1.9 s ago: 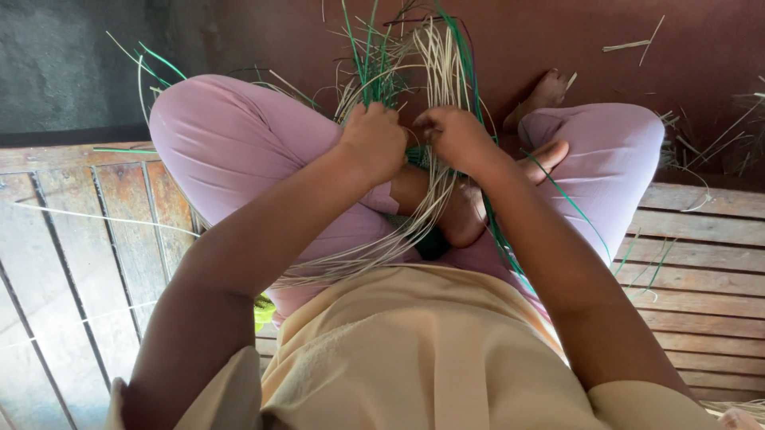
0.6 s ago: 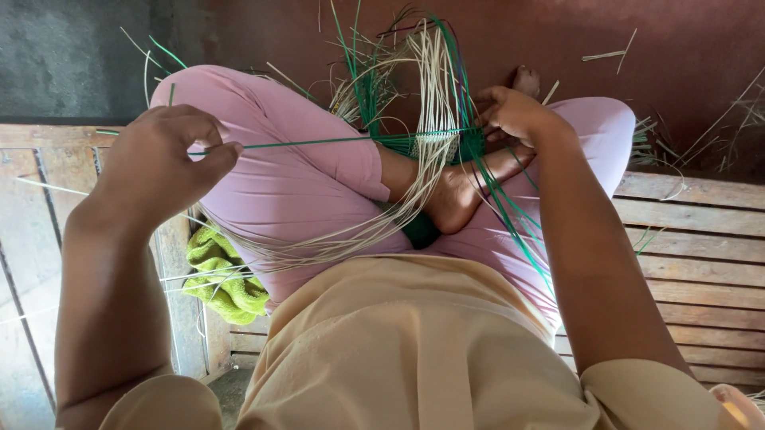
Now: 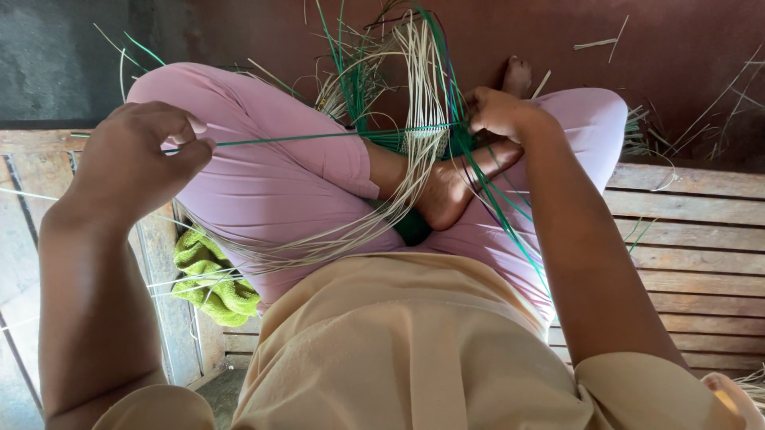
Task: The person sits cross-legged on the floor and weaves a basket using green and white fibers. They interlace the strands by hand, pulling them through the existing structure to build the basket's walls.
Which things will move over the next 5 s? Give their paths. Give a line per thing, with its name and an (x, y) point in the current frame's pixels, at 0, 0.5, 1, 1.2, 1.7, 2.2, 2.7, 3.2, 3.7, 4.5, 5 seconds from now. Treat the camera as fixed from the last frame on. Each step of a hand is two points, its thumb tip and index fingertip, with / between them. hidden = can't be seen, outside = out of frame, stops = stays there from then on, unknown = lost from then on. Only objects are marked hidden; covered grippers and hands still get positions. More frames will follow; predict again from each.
partly woven green and white basket: (427, 139) (425, 142) (414, 146) (416, 147) (420, 133) (425, 139) (417, 139) (425, 136) (434, 140) (453, 130) (428, 148)
long green fiber strand: (299, 137) (276, 119) hidden hidden hidden hidden (135, 188) (135, 188) (135, 188) hidden hidden
long green fiber strand: hidden hidden hidden hidden hidden hidden hidden (425, 144) (425, 121) (231, 57) (225, 134)
left hand: (205, 141)/(193, 156) (191, 116)/(181, 126) (94, 68)/(81, 88) (120, 112)/(114, 127) (163, 182)/(165, 175) (46, 125)/(30, 164) (417, 139)/(412, 144) (394, 142)/(391, 151) (395, 116)/(389, 123) (153, 88)/(154, 84) (214, 180)/(217, 182)
right hand: (472, 130)/(465, 110) (470, 123)/(462, 112) (468, 115)/(464, 107) (476, 112)/(474, 108) (482, 109)/(481, 104) (482, 132)/(488, 127) (448, 137)/(447, 131) (495, 138)/(488, 130) (491, 118)/(478, 105) (506, 120)/(486, 79) (485, 133)/(483, 120)

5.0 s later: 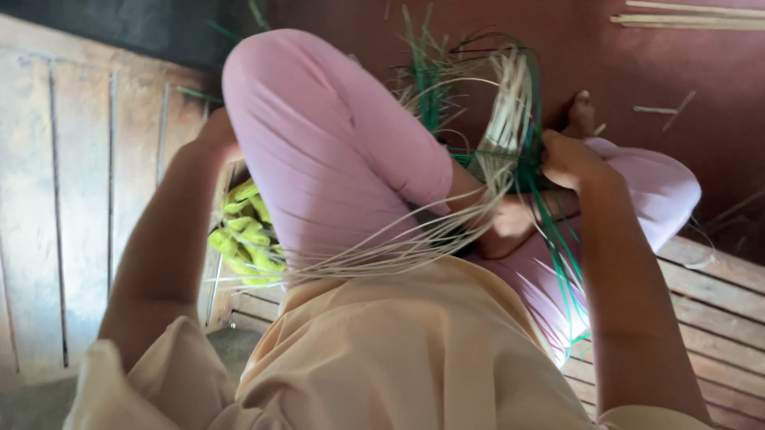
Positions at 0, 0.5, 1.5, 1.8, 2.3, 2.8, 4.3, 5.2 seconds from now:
partly woven green and white basket: (496, 161) (510, 181) (503, 194) (505, 190) stops
long green fiber strand: (298, 96) (273, 167) (252, 182) stops
left hand: (272, 136)/(273, 139) (269, 167)/(259, 180) (489, 175)/(482, 179) (491, 175)/(482, 180) (477, 178)/(482, 181) (494, 171)/(483, 178) (503, 172)/(497, 174) (501, 171)/(492, 177)
right hand: (541, 165)/(541, 153) (560, 191)/(553, 176) (506, 172)/(501, 169) (510, 167)/(510, 168) (517, 158)/(534, 151) (512, 152)/(517, 151) (505, 195)/(515, 187) (521, 165)/(523, 160)

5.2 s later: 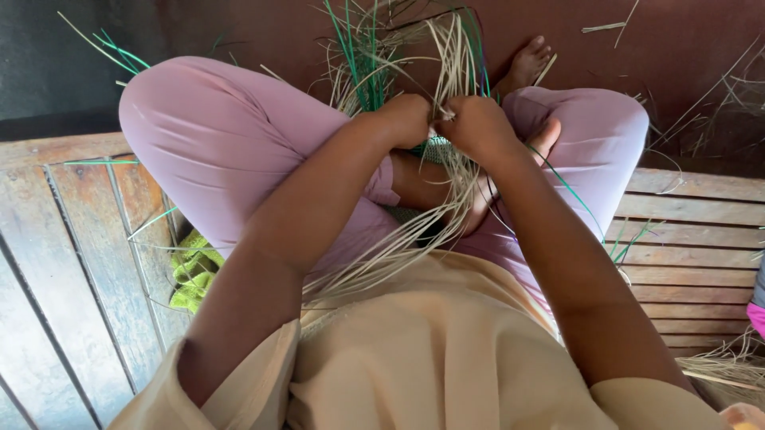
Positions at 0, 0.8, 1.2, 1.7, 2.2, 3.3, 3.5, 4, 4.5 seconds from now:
left hand: (426, 128)/(420, 136) (429, 136)/(422, 136) (421, 135)/(418, 141) (431, 144)/(426, 140) (428, 126)/(421, 130) (434, 123)/(432, 140) (438, 142)/(427, 140) (434, 127)/(428, 134) (436, 126)/(432, 136)
right hand: (441, 119)/(443, 112) (454, 118)/(466, 116) (435, 150)/(452, 149) (465, 15)/(459, 32) (439, 119)/(455, 123) (441, 147)/(460, 149) (450, 98)/(461, 117) (444, 119)/(458, 109) (434, 142)/(443, 129)

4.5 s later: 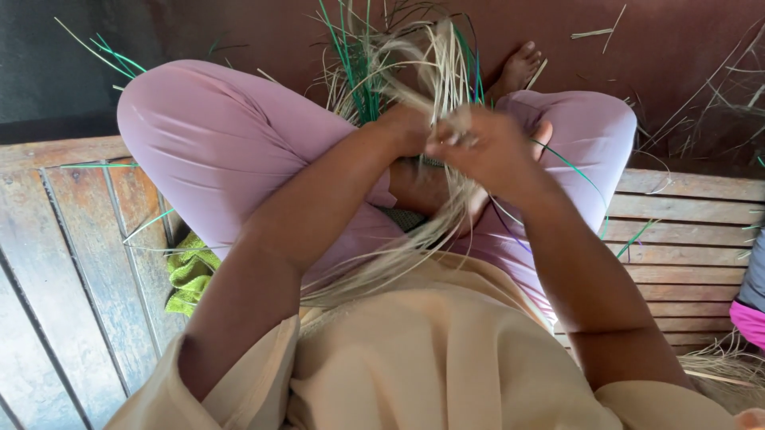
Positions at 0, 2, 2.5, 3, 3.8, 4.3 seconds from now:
partly woven green and white basket: (435, 150) (432, 156) (423, 157) (407, 157) (416, 164) (429, 165)
left hand: (430, 133)/(426, 142) (417, 143)/(403, 152) (416, 138)/(399, 149) (405, 137)/(399, 140) (414, 147)/(403, 147) (416, 149)/(407, 148)
right hand: (428, 148)/(436, 135) (411, 75)/(405, 86) unknown

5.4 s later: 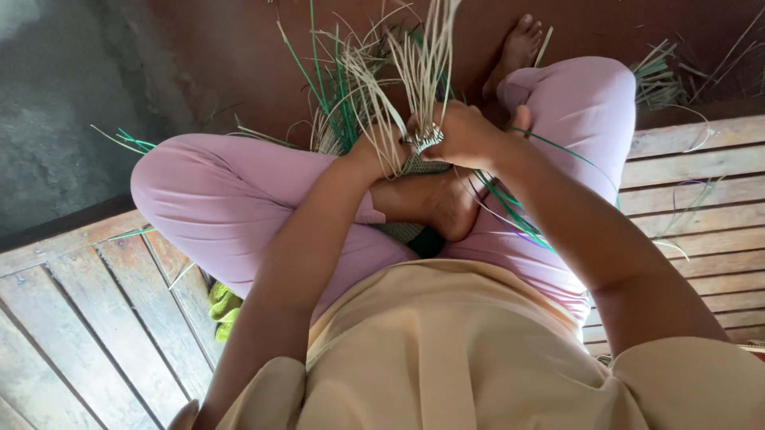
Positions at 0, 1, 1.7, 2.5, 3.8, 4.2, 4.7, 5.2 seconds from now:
right hand: (415, 160)/(424, 133) (420, 138)/(452, 127) (405, 88)/(431, 69) (421, 100)/(438, 97) (430, 138)/(444, 131) (431, 117)/(449, 110) (430, 134)/(453, 130) (418, 122)/(443, 115)

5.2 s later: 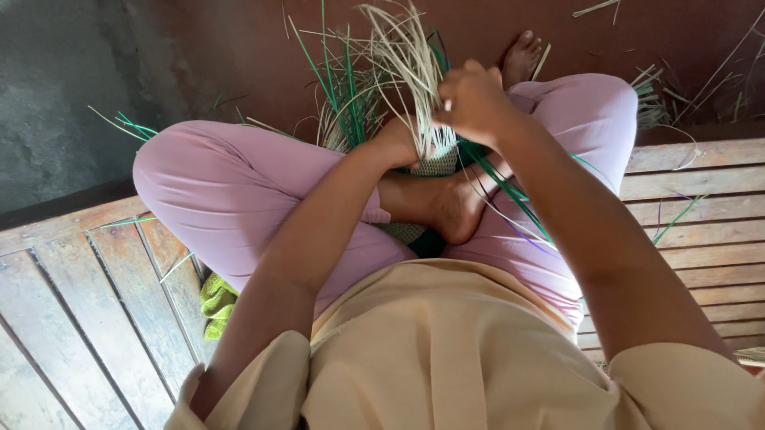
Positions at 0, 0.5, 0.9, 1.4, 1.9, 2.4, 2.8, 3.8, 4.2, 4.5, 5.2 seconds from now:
left hand: (420, 143)/(415, 137) (420, 144)/(415, 138) (414, 148)/(409, 141) (410, 150)/(405, 142) (414, 155)/(409, 147) (415, 154)/(410, 145) (419, 156)/(414, 146) (422, 152)/(415, 152) (423, 150)/(408, 148) (430, 150)/(402, 152) (430, 157)/(407, 160)
right hand: (429, 117)/(453, 112) (447, 128)/(452, 125) (443, 137)/(470, 137) (443, 152)/(459, 147) (443, 120)/(453, 105) (450, 152)/(461, 146) (436, 105)/(448, 99) (434, 92)/(447, 90) (438, 133)/(458, 128) (447, 158)/(458, 154) (444, 136)/(453, 134)

